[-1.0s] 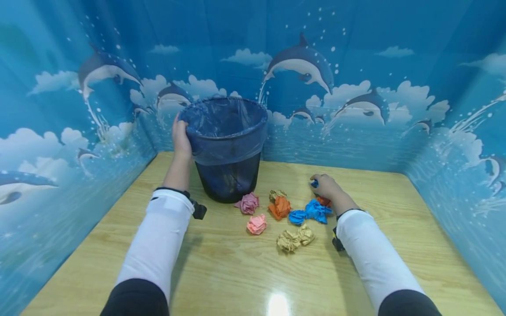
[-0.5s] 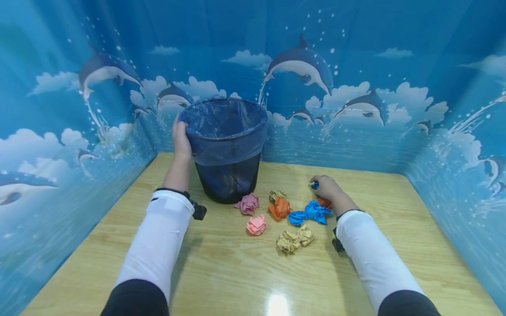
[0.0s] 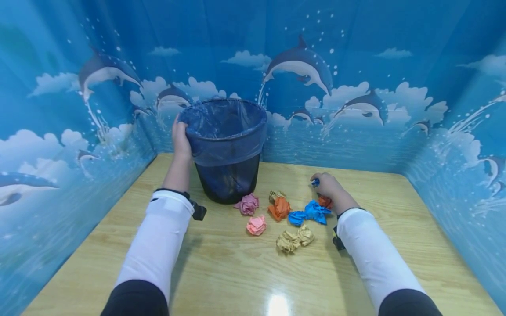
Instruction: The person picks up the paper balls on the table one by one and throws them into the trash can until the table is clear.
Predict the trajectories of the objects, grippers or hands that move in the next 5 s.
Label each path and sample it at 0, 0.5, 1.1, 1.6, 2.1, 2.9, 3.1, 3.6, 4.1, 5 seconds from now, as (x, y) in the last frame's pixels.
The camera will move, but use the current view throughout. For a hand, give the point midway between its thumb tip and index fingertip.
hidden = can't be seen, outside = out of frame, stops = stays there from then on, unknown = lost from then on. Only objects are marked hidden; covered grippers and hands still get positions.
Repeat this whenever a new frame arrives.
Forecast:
blue paper ball: (315, 183) (318, 178) (319, 169) (320, 164) (319, 160) (318, 150) (317, 146) (312, 135) (307, 127) (295, 114)
right hand: (314, 184) (315, 180) (315, 171) (316, 166) (316, 162) (314, 151) (313, 148) (307, 137) (303, 128) (289, 114)

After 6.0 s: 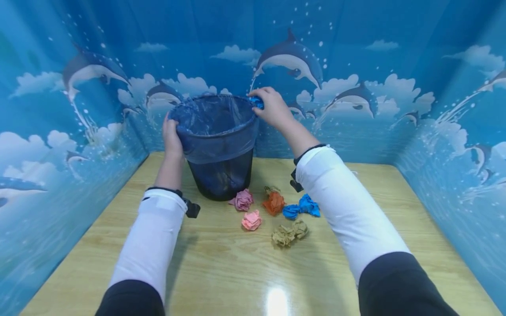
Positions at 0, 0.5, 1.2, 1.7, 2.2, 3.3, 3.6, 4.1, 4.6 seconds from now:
blue paper ball: (257, 103) (246, 102) (235, 106) (233, 108) hidden hidden hidden hidden hidden
right hand: (249, 101) (236, 100) (225, 103) (224, 107) (223, 107) unknown

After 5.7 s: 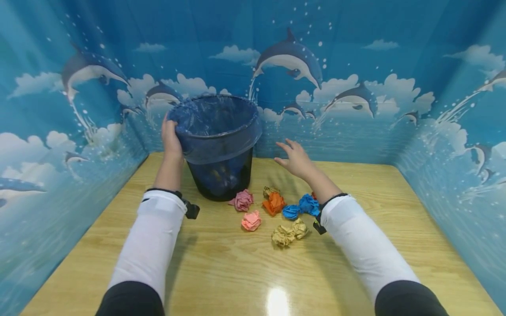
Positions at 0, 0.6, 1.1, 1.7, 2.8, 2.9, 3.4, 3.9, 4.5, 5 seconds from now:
right hand: (274, 151) (271, 166) (265, 179) (262, 188) (262, 194) (262, 194) (263, 194) (264, 192) (265, 189) (268, 184)

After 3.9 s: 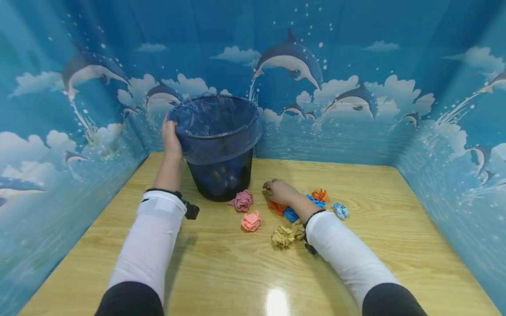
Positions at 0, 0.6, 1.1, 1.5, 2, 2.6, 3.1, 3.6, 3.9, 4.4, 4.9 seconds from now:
tan paper ball: (268, 189) (270, 186) (272, 182) (274, 178) (276, 173) (278, 164) (278, 155) (277, 145) (276, 138) (275, 122) (267, 109)
right hand: (264, 192) (265, 189) (268, 184) (270, 179) (271, 174) (273, 166) (272, 156) (271, 146) (270, 138) (270, 122) (261, 108)

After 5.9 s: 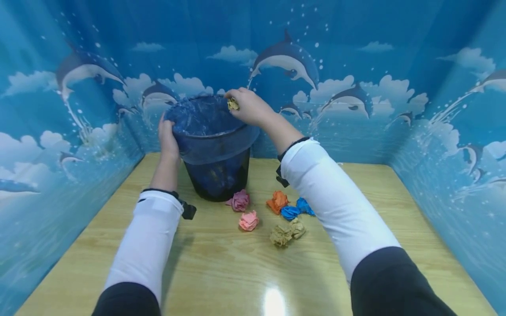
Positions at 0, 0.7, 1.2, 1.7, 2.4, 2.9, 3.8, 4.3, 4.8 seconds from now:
tan paper ball: (233, 104) (226, 113) hidden hidden hidden hidden hidden hidden hidden
right hand: (224, 103) (219, 113) (218, 113) (229, 105) (260, 106) (274, 124) (276, 163) (274, 179) (271, 194)

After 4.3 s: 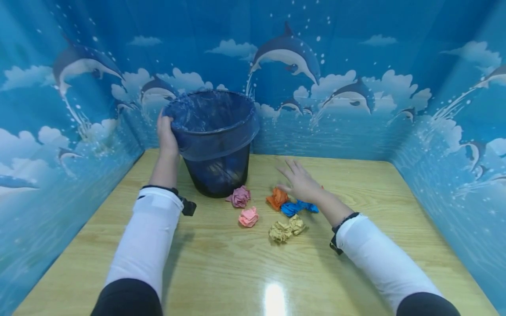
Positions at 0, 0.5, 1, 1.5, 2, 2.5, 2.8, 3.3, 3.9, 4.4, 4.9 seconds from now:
orange paper ball: (277, 198) (277, 198) (277, 198) (273, 200) (273, 200) (273, 200) (273, 200) (273, 199) (276, 192) (279, 181) (281, 168)
right hand: (275, 176) (271, 191) (267, 200) (267, 203) (267, 202) (268, 202) (269, 202) (269, 201) (271, 194) (273, 182) (276, 169)

